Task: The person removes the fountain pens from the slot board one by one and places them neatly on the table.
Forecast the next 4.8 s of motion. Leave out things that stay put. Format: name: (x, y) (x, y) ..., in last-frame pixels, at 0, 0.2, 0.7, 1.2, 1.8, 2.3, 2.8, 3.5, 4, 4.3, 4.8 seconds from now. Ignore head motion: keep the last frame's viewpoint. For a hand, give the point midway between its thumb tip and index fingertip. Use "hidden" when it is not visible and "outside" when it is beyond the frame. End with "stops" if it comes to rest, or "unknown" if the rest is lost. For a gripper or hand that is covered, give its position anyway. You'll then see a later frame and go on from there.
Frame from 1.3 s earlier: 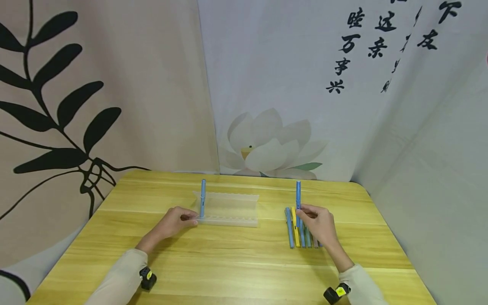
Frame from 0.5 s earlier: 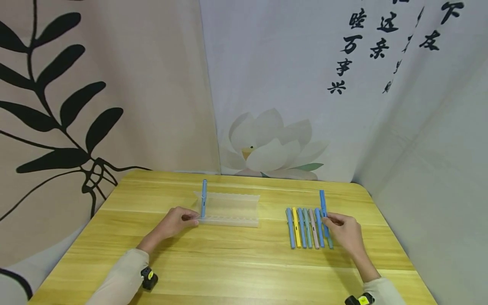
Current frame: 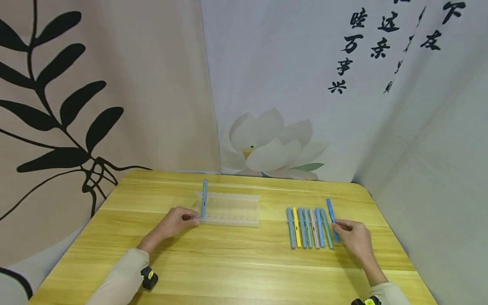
right hand: (329, 223) (331, 226) (331, 230) (331, 229) (314, 209) (293, 202) (269, 199) (236, 197) (216, 201) (208, 204) (202, 203)

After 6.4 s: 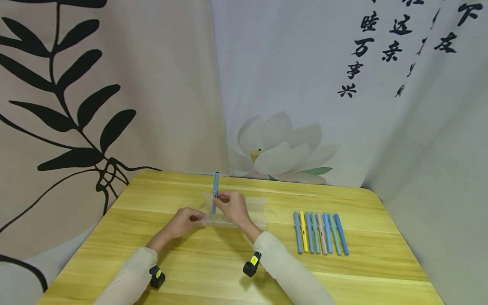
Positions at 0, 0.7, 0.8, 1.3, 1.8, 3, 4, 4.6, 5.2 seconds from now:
light blue fountain pen: (215, 193) (232, 193) (235, 193) (253, 195) (270, 196) (316, 202) (347, 217) (351, 229) (349, 233)
right hand: (209, 197) (225, 197) (229, 197) (246, 199) (264, 199) (311, 205) (343, 219) (346, 231) (345, 234)

